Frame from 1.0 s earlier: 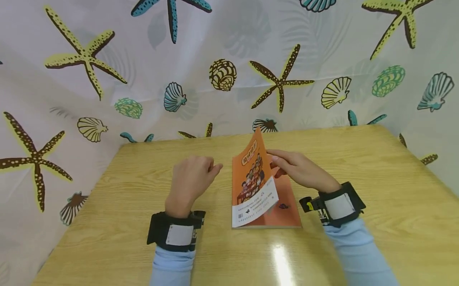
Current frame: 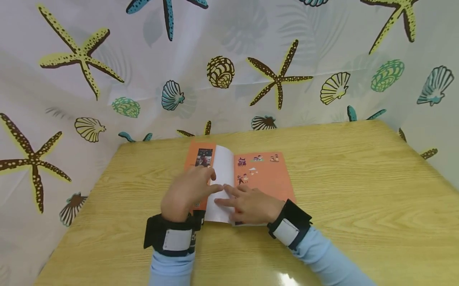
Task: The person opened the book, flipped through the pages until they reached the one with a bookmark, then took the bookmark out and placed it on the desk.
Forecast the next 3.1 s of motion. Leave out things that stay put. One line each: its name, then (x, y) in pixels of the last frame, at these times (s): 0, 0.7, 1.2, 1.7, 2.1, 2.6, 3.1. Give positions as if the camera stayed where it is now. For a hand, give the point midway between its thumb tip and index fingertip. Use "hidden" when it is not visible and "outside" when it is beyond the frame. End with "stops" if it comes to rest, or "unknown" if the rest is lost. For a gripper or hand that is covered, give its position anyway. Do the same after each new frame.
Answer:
right hand: (224, 206) (228, 206) (238, 197) (282, 164) (292, 167) (291, 174) (289, 167)

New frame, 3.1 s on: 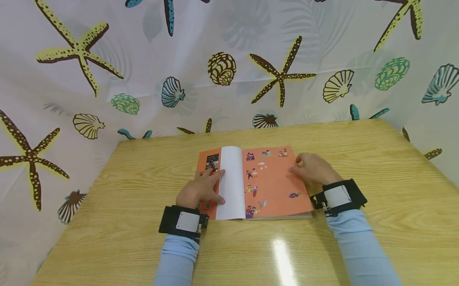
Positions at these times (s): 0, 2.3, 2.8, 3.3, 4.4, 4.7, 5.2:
right hand: (291, 167) (242, 193) (241, 194) (242, 192) (241, 192) (241, 193) (257, 185)

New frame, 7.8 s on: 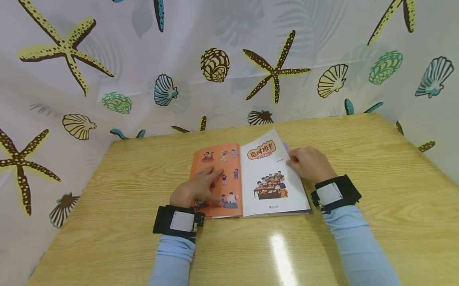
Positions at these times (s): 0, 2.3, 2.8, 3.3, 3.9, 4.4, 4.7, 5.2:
left hand: (224, 183) (209, 157) (223, 169) (229, 184) (225, 184) unknown
right hand: (289, 162) (241, 187) (240, 188) (240, 188) (266, 175) (278, 170) (281, 169) (285, 167)

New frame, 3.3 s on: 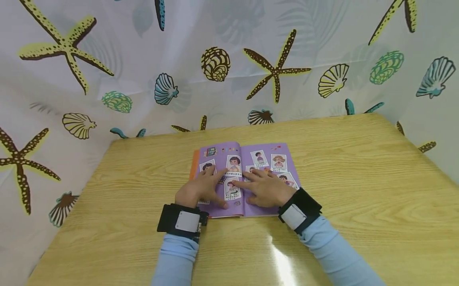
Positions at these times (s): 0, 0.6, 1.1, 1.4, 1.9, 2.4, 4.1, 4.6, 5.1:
right hand: (241, 187) (267, 175) (278, 170) (281, 169) (285, 167) (288, 161) (239, 194) stops

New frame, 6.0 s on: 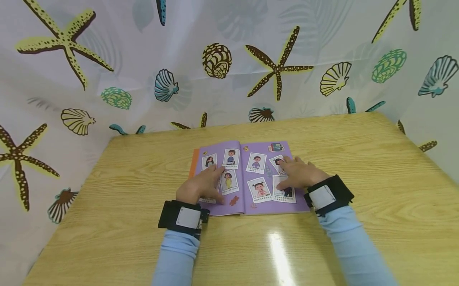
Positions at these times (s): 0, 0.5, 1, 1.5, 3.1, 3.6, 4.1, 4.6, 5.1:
left hand: (227, 182) (224, 182) (224, 182) (224, 182) (212, 186) (219, 193) (225, 174) (227, 156) (229, 178)
right hand: (277, 172) (287, 171) (287, 174) (290, 162) (245, 185) stops

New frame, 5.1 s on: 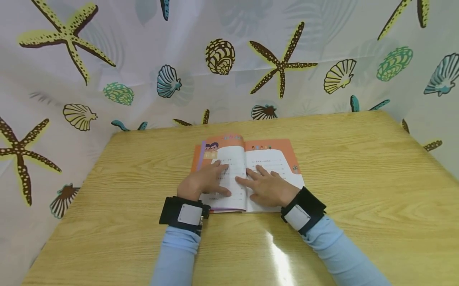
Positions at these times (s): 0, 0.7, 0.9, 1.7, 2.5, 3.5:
right hand: (244, 184) (244, 185) (246, 183) (285, 168) (289, 174) (293, 161)

